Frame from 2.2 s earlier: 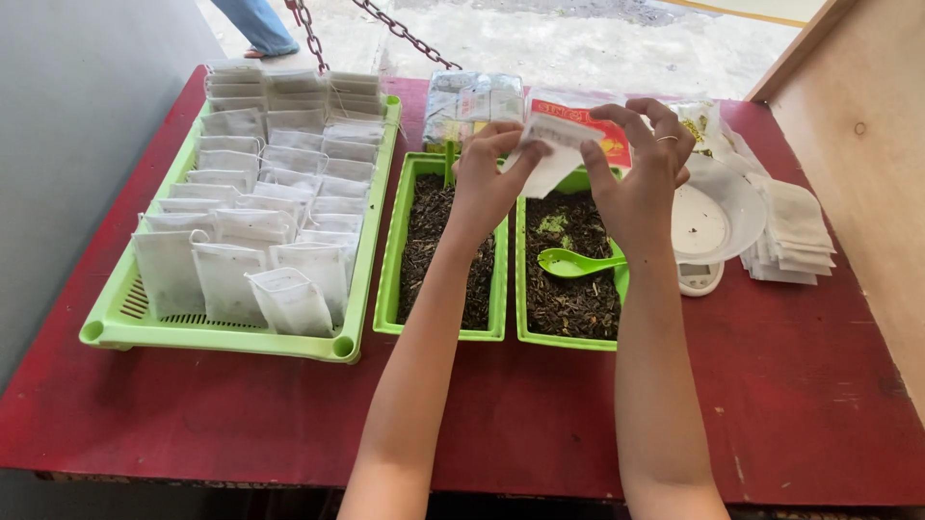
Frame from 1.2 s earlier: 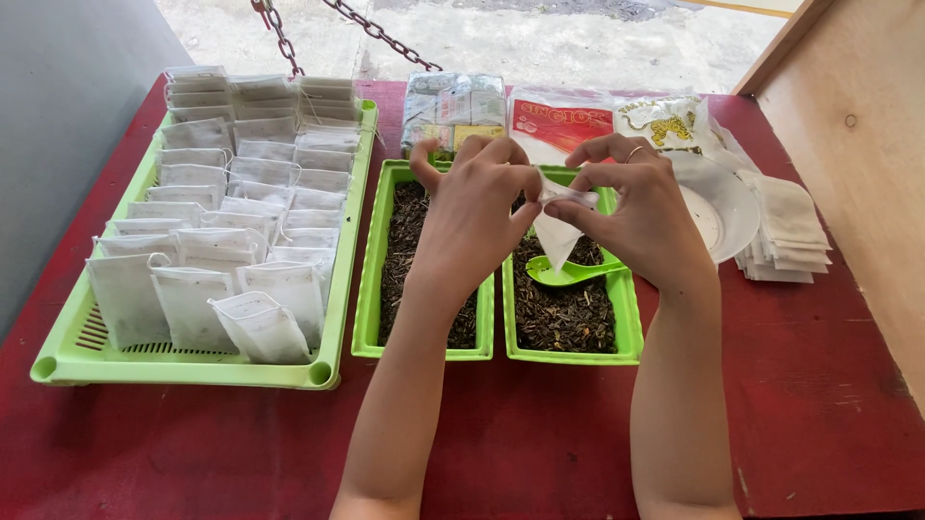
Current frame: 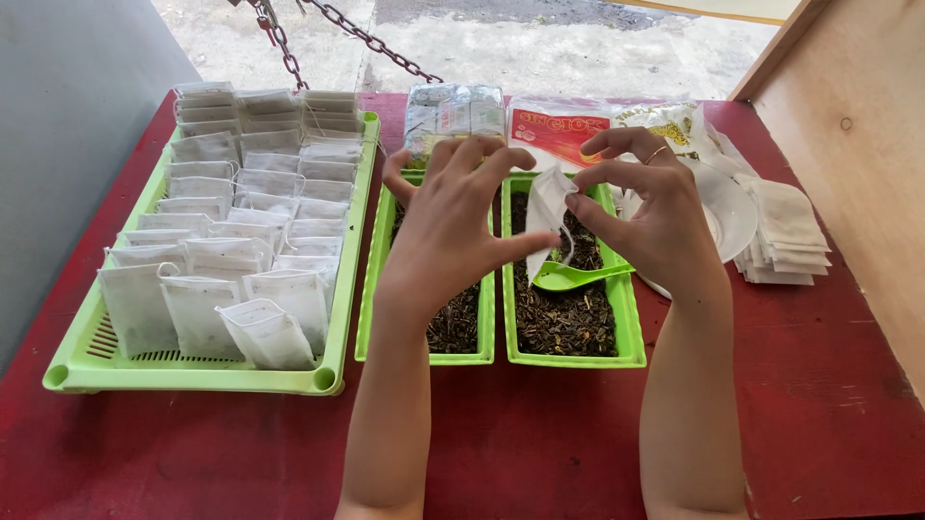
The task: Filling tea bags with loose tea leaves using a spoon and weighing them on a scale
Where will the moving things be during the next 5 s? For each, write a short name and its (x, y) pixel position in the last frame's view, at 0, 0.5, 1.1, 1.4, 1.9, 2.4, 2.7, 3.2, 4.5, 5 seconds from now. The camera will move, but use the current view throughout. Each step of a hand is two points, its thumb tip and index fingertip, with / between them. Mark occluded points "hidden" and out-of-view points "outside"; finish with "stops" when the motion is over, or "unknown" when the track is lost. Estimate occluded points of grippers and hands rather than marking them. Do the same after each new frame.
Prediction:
white drawstring tea bag: (546, 214) (523, 224) (533, 227) (535, 227) (526, 224) (542, 207) (521, 202) (514, 199) (520, 205) (519, 207)
green plastic spoon: (572, 277) (572, 277) (572, 277) (572, 277) (572, 277) (572, 277) (572, 277) (573, 277) (548, 243) (581, 258)
left hand: (557, 246)/(529, 168) (570, 235)/(525, 213) (548, 210)/(531, 204) (553, 211)/(531, 205) (534, 209)/(519, 216) (528, 245)/(520, 213) (489, 231)/(490, 216) (477, 230)/(478, 217) stops
right hand: (569, 200)/(571, 192) (564, 215)/(562, 200) (572, 209)/(569, 191) (564, 215)/(569, 189) (574, 201)/(568, 188) (589, 196)/(581, 182) (609, 202)/(600, 177) (612, 289)/(608, 277) (574, 219)/(574, 216) (595, 232)/(597, 225)

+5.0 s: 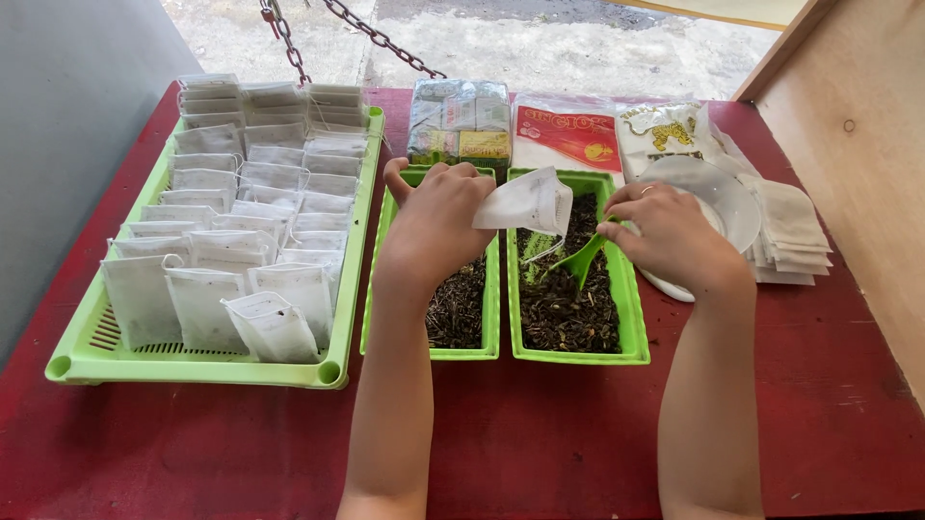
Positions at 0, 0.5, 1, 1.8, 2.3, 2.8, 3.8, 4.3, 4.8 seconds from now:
white drawstring tea bag: (525, 204) (526, 207) (529, 213) (529, 216) (505, 222) (537, 230) (525, 188) (508, 181) (531, 168)
green plastic spoon: (585, 256) (605, 247) (583, 254) (580, 261) (620, 222) (617, 205) (620, 141) (576, 260) (578, 279)
left hand: (481, 223)/(488, 210) (477, 224)/(484, 226) (482, 227)/(490, 220) (479, 232)/(486, 227) (449, 245)/(459, 240) (531, 265)/(496, 255) (529, 225)/(498, 214) (499, 215)/(472, 203) (527, 205)/(497, 196)
right hand: (600, 230)/(602, 224) (632, 212)/(630, 218) (595, 221)/(600, 225) (592, 227)/(594, 235) (674, 175)/(671, 198) (669, 167)/(666, 183) (700, 149)/(695, 142) (600, 223)/(607, 232) (606, 223)/(614, 221)

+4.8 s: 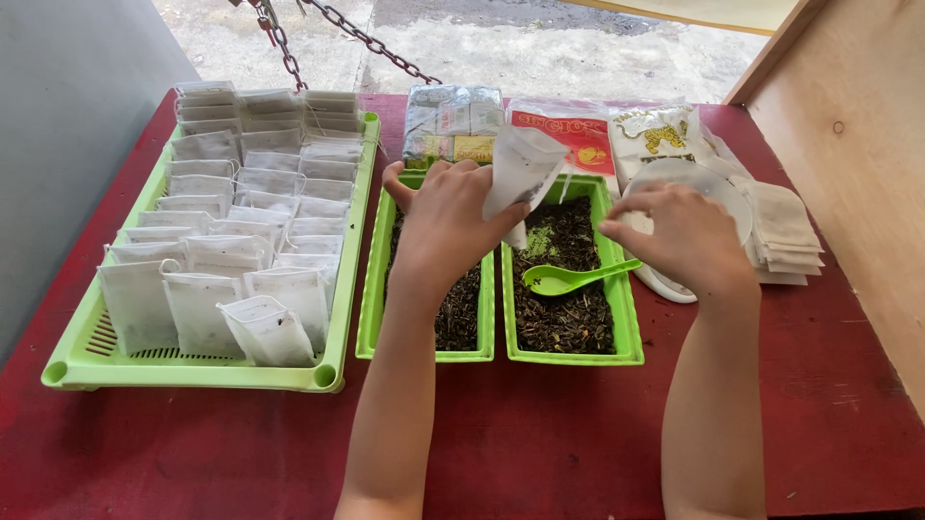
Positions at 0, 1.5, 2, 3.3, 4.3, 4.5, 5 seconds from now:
white drawstring tea bag: (523, 172) (589, 158) (576, 169) (598, 162) (570, 172) (582, 161) (586, 159)
left hand: (519, 208)/(490, 199) (573, 236)/(536, 170) (564, 229)/(551, 205) (549, 212)/(552, 197) (563, 197)/(560, 187) (573, 209)/(564, 181) (563, 219)/(551, 202)
right hand: (597, 225)/(605, 223) (625, 164)/(630, 163) (613, 177)/(609, 159) (574, 206)/(573, 195) (548, 243)/(550, 201) (559, 226)/(569, 206) (564, 227)/(569, 221)

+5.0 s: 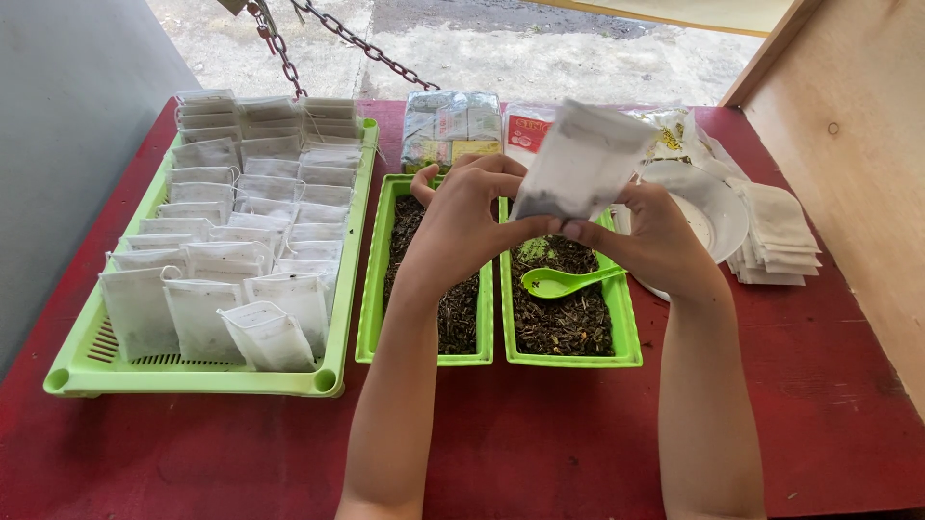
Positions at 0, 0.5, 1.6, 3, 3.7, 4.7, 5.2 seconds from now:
white drawstring tea bag: (581, 162) (580, 164) (545, 216) (538, 213) (545, 216) (542, 198) (532, 196)
left hand: (559, 221)/(547, 205) (556, 231)/(547, 220) (527, 192)/(525, 186) (530, 202)/(529, 201) (517, 198)/(516, 197) (520, 239)/(508, 205) (506, 231)/(494, 209)
right hand: (560, 229)/(565, 223) (567, 238)/(566, 221) (569, 253)/(571, 214) (572, 200)/(563, 193) (585, 194)/(591, 185) (598, 216)/(600, 192) (633, 270)/(642, 272)

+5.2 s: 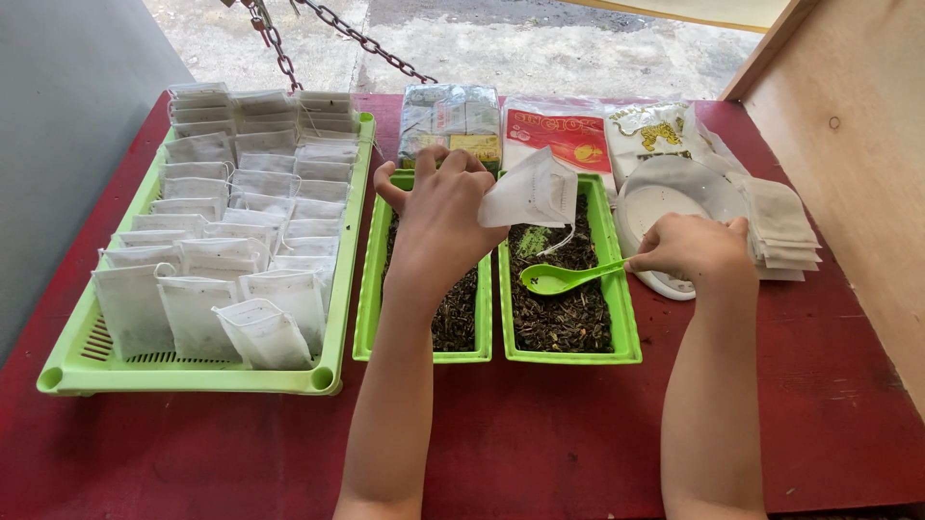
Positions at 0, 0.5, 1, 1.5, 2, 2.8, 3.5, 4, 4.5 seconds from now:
white drawstring tea bag: (530, 192) (532, 193) (529, 195) (534, 201) (524, 220) (522, 231) (516, 229) (530, 216) (504, 205)
green plastic spoon: (564, 277) (550, 261) (552, 234) (552, 271) (586, 236) (586, 254) (610, 196) (589, 181) (619, 162)
left hand: (504, 228)/(492, 204) (504, 223)/(492, 204) (498, 228)/(490, 204) (501, 229)/(494, 209) (490, 247)/(479, 232) (495, 257)/(477, 241) (506, 264)/(473, 254) (526, 257)/(495, 259) (492, 235)/(467, 248)
right hand: (632, 266)/(641, 268) (599, 226)/(596, 218) (595, 208)/(590, 202) (583, 244)/(576, 243) (626, 200)/(622, 199) (616, 214)/(611, 212) (700, 153)/(687, 160) (660, 153)/(649, 162) (720, 137)/(711, 151)

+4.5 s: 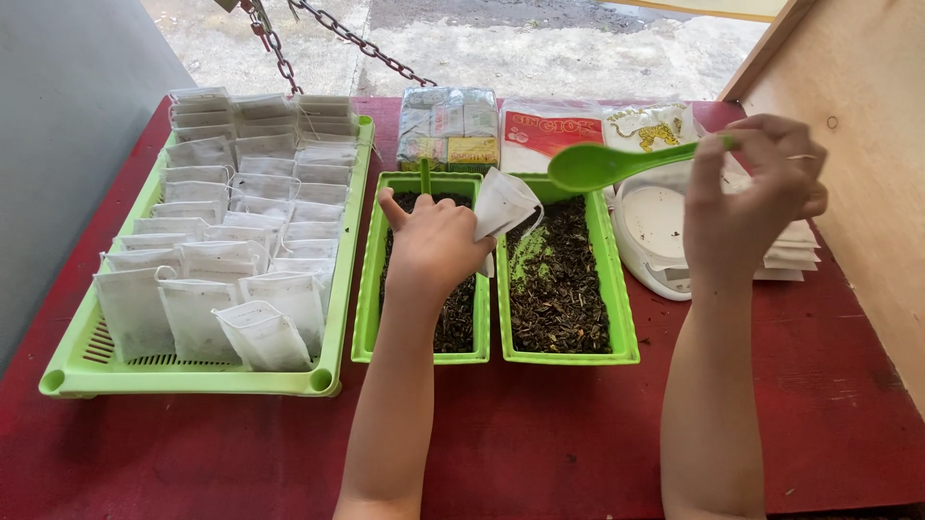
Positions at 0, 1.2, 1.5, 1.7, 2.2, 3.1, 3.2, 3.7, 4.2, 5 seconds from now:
white drawstring tea bag: (502, 207) (542, 198) (545, 199) (551, 187) (574, 167) (574, 153) (576, 150) (571, 173) (580, 185) (564, 192)
green plastic spoon: (614, 163) (552, 274) stops
left hand: (490, 236)/(465, 249) (542, 257)/(496, 237) (528, 217)/(518, 209) (516, 195)/(510, 197) (565, 217)/(534, 170) (541, 216)/(539, 204) (538, 212)/(538, 203) (558, 209)/(544, 200) (562, 247)/(550, 229) (549, 251)/(534, 243)
right hand: (715, 138)/(706, 152) (574, 192)/(579, 189) (574, 194)/(582, 193) (593, 178)/(601, 178) (592, 178)/(593, 161) (554, 225)/(558, 202) (556, 225)/(560, 202) (556, 242)/(558, 213) (549, 211)/(561, 185) (554, 201)/(556, 170)

